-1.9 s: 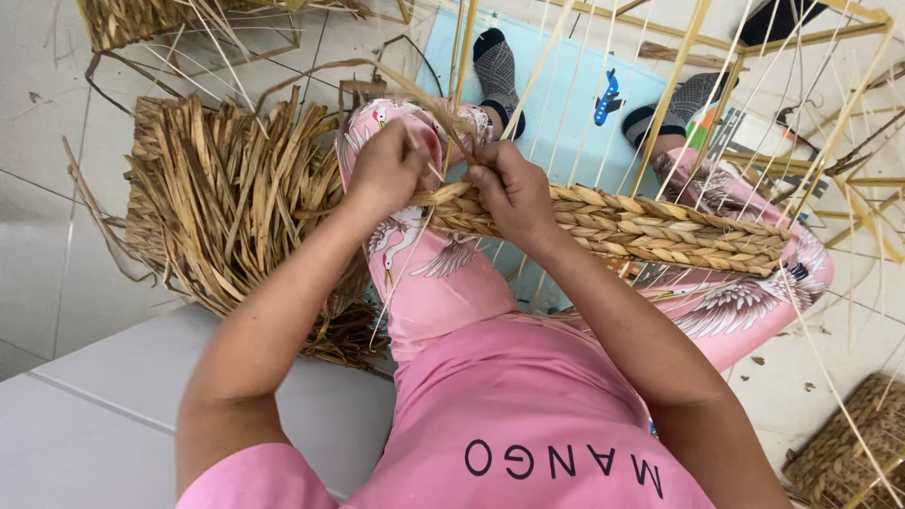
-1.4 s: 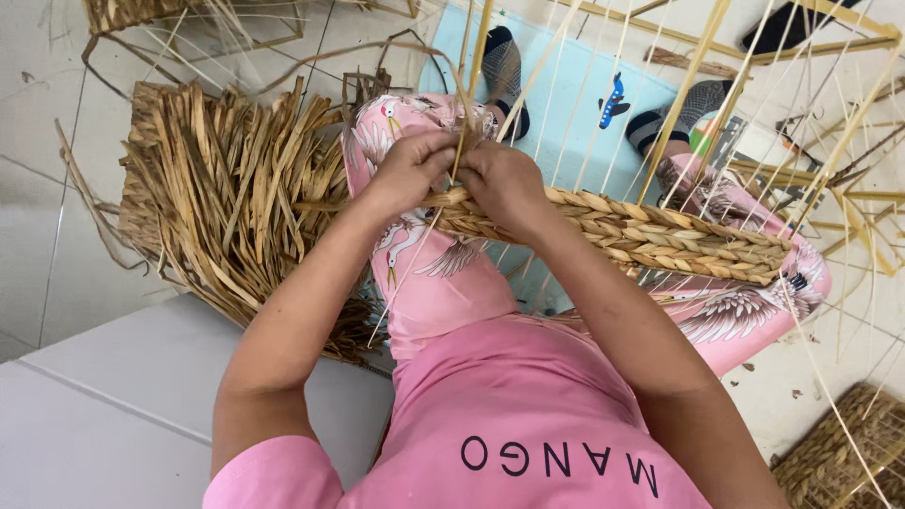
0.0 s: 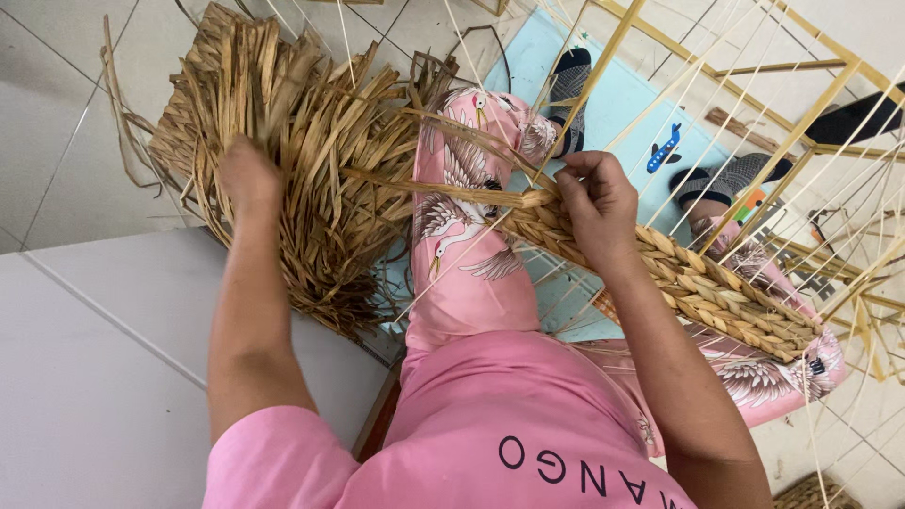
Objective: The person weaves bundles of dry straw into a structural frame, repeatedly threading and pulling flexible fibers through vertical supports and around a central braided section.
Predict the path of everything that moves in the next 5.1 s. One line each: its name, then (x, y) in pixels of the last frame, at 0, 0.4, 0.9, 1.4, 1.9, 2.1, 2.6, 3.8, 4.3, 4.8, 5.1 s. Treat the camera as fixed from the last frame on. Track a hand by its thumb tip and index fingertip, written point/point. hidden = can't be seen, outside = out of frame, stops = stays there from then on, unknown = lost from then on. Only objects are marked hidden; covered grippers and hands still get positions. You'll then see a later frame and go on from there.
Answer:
wire basket frame with woven straw band: (665, 271) (681, 281) (681, 281) (698, 282) (655, 260) (640, 256) (657, 262) (654, 253) (759, 283) (735, 285) (745, 300)
dry straw strand: (280, 106) (392, 65) (535, 102) (537, 95) (450, 130) (460, 127) (434, 103) (456, 197) (453, 235) (510, 153) (474, 154)
left hand: (255, 148)/(255, 154) (306, 68)/(315, 55) (469, 76)/(472, 48) (535, 156)/(527, 140) (519, 144)/(523, 152) (511, 150)/(513, 147) (497, 126)/(502, 124) (516, 148)/(528, 151) (504, 150)/(508, 122) (573, 164)/(557, 165) (557, 173)/(565, 169)
right hand: (563, 177)/(569, 163) (614, 141)/(663, 84) (572, 196)/(584, 178) (561, 201)/(562, 192) (532, 152)/(530, 142) (526, 157)/(532, 155) (515, 170)/(520, 137) (562, 175)/(553, 136) (569, 202)/(561, 175) (565, 312)/(569, 304) (566, 182)/(558, 164)

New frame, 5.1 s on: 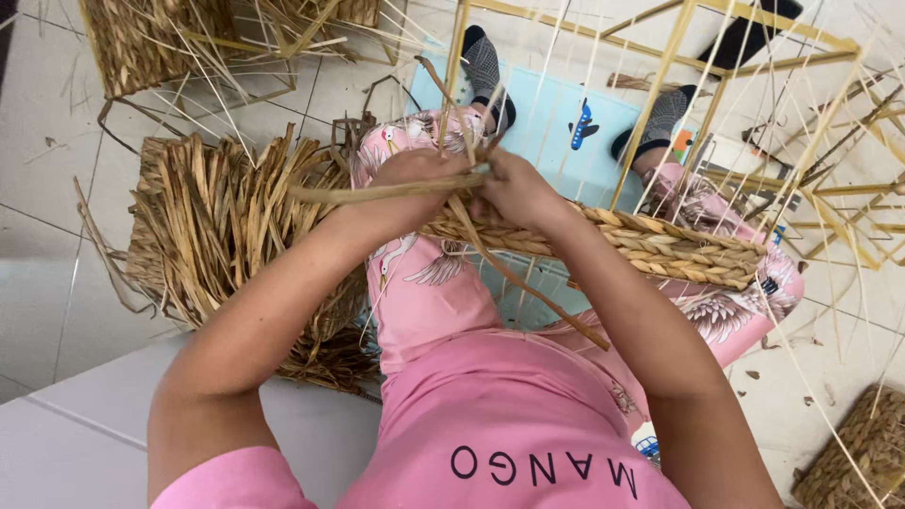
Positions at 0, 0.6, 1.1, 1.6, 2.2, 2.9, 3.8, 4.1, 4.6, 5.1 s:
wire basket frame with woven straw band: (601, 238) (614, 241) (612, 240) (616, 245) (586, 228) (600, 238) (568, 229) (551, 234) (570, 246) (573, 234)
dry straw strand: (389, 189) (553, 99) (567, 109) (623, 221) (626, 254) hidden hidden hidden hidden hidden
left hand: (463, 182)/(470, 175) (469, 183)/(461, 179) (468, 182)/(462, 181) (473, 179)/(461, 182) (478, 180)/(483, 176) (483, 188)/(492, 167) (483, 174)/(483, 152) (493, 186)/(503, 178) (501, 195)/(496, 188) (507, 190)/(501, 178)
right hand: (483, 186)/(471, 173) (507, 183)/(498, 148) (493, 197)/(494, 187) (527, 213)/(517, 193) (531, 282)/(546, 247) (506, 156)/(495, 150) (568, 212)/(572, 209) (545, 216)/(544, 200) (528, 180)/(516, 156) (654, 191)/(629, 174)

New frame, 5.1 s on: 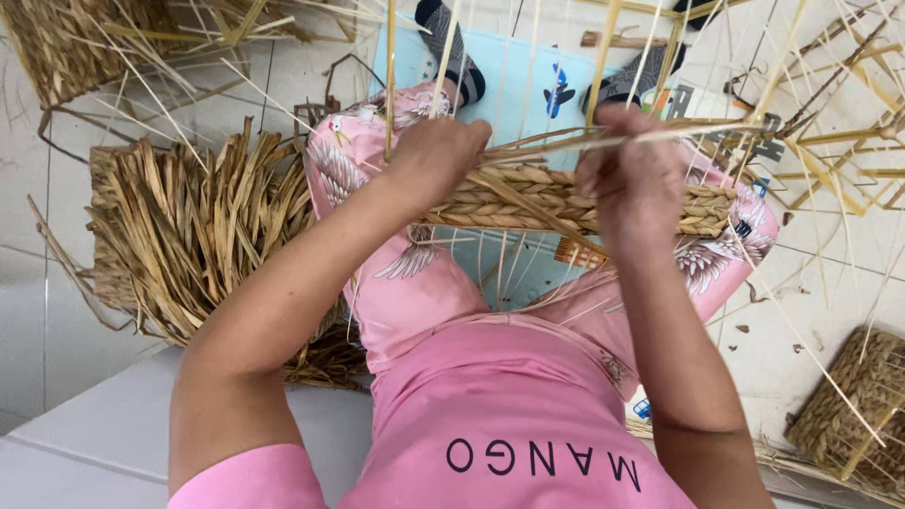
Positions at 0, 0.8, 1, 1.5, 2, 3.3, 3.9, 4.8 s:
wire basket frame with woven straw band: (554, 198) (535, 196) (567, 201) (551, 200) (548, 194) (546, 192) (539, 197) (547, 197)
left hand: (480, 157)/(472, 145) (493, 170)/(498, 152) (500, 156)/(496, 150) (505, 149)/(501, 140) (503, 133)/(509, 124) (517, 152)/(521, 145) (521, 155)/(516, 157) (539, 153)/(538, 147)
right hand: (635, 145)/(606, 129) (536, 156)/(537, 149) (518, 168)/(519, 163) (549, 161)/(532, 171) (566, 171)/(567, 166) (586, 159)/(564, 165) (548, 176)/(550, 169) (563, 168)/(563, 155)

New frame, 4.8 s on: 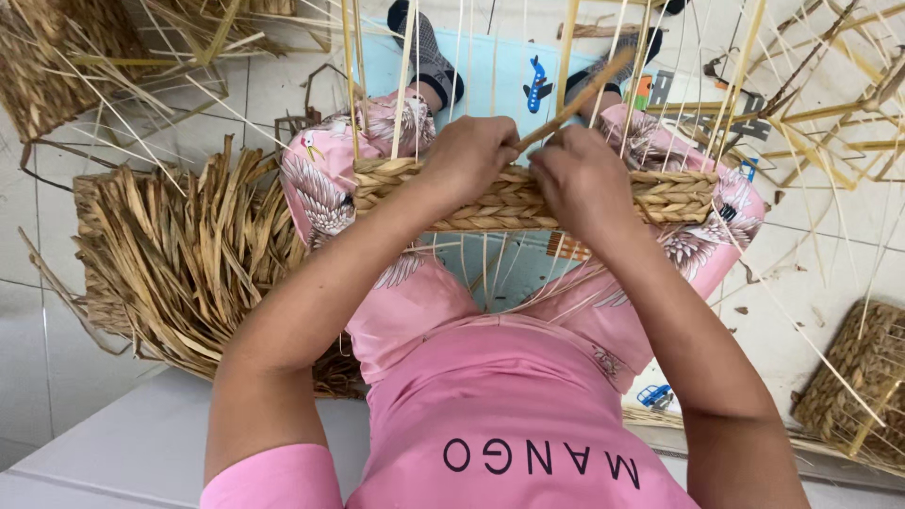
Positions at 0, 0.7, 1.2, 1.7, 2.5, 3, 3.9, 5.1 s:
wire basket frame with woven straw band: (526, 198) (533, 194) (545, 197) (528, 183) (528, 183) (528, 183) (523, 203) (529, 204)
dry straw strand: hidden hidden hidden (203, 229) (464, 164) (620, 172) (653, 168) (605, 178)
left hand: (514, 155)/(513, 149) (503, 166)/(510, 158) (536, 158)/(530, 156) (228, 251)/(208, 252) (358, 145)/(355, 138) (525, 175)/(531, 167) (504, 155)/(496, 137) (535, 152)/(519, 139)
right hand: (536, 168)/(534, 156) (558, 159)/(556, 130) (566, 172)/(571, 165) (640, 157)/(645, 168) (618, 209)/(616, 204) (660, 193)/(684, 136) (519, 178)/(528, 169) (548, 196)/(537, 169)

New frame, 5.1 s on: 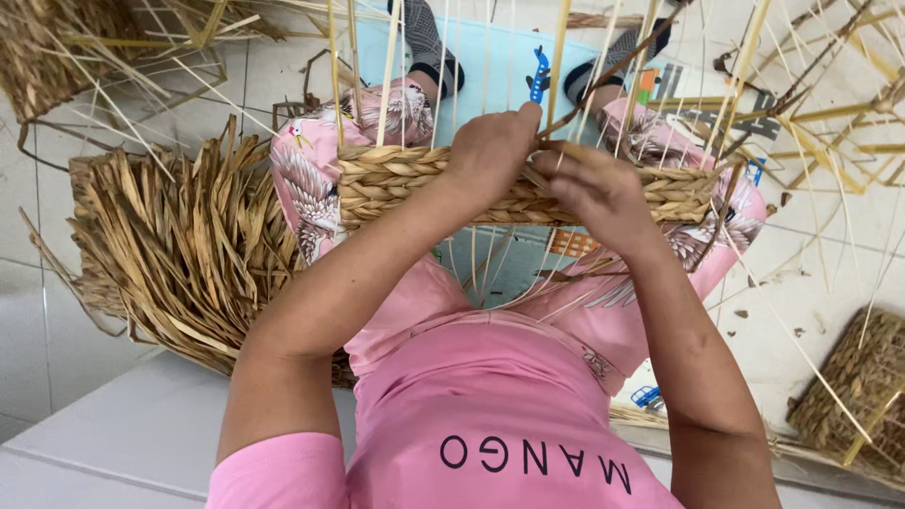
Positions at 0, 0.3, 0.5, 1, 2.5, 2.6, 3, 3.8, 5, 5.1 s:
wire basket frame with woven straw band: (530, 195) (537, 189) (534, 187) (519, 177) (524, 180) (524, 180) (543, 187) (542, 184) (546, 196) (545, 194)
dry straw strand: (608, 170) (586, 199) (554, 181) (563, 175) hidden hidden hidden hidden hidden hidden
dry straw strand: hidden hidden hidden hidden (635, 162) (647, 163) (675, 183) (669, 172) (687, 38) (617, 11)
left hand: (538, 141)/(522, 128) (525, 145)/(525, 138) (516, 155)/(527, 147) (244, 115)/(239, 110) (454, 171)/(460, 159) (498, 164)/(506, 155) (543, 140)/(542, 116) (533, 133)/(537, 115) (541, 142)/(539, 131) (535, 142)/(533, 128)
right hand: (549, 187)/(538, 159) (599, 145)/(616, 97) (570, 156)/(575, 131) (568, 153)/(600, 155) (829, 152)/(834, 146) (800, 142)/(829, 121) (584, 168)/(590, 154) (560, 195)/(577, 177) (557, 124)/(559, 110) (547, 115)/(557, 100)

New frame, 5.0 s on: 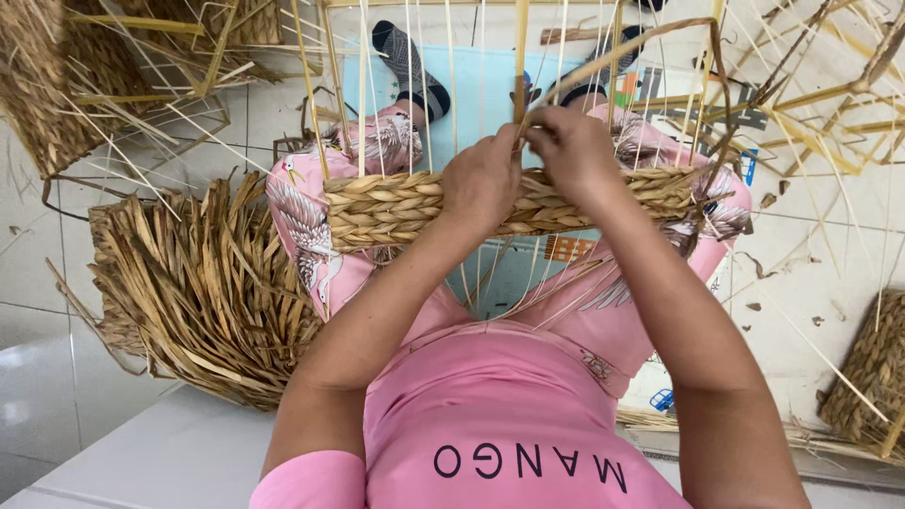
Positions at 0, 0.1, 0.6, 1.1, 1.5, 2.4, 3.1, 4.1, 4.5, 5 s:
wire basket frame with woven straw band: (526, 205) (525, 203) (521, 206) (512, 202) (506, 218) stops
dry straw strand: (643, 35) (572, 18) (571, 135) hidden hidden hidden hidden hidden hidden hidden
left hand: (515, 153)/(512, 142) (510, 153)/(506, 140) (530, 157)/(520, 161) (517, 161)/(510, 164) (499, 181)/(491, 184) (504, 175)/(491, 182) (494, 177)/(490, 178) (513, 198)/(525, 172) (528, 171)/(520, 158) (528, 167)/(524, 157)
right hand: (527, 134)/(528, 120) (517, 126)/(525, 110) (570, 184)/(568, 176) (672, 163)/(695, 149) (657, 204)/(699, 182) (625, 182)/(637, 175) (892, 192)/(865, 189) (595, 184)/(595, 166) (556, 195)/(549, 169) (550, 199)/(551, 195)

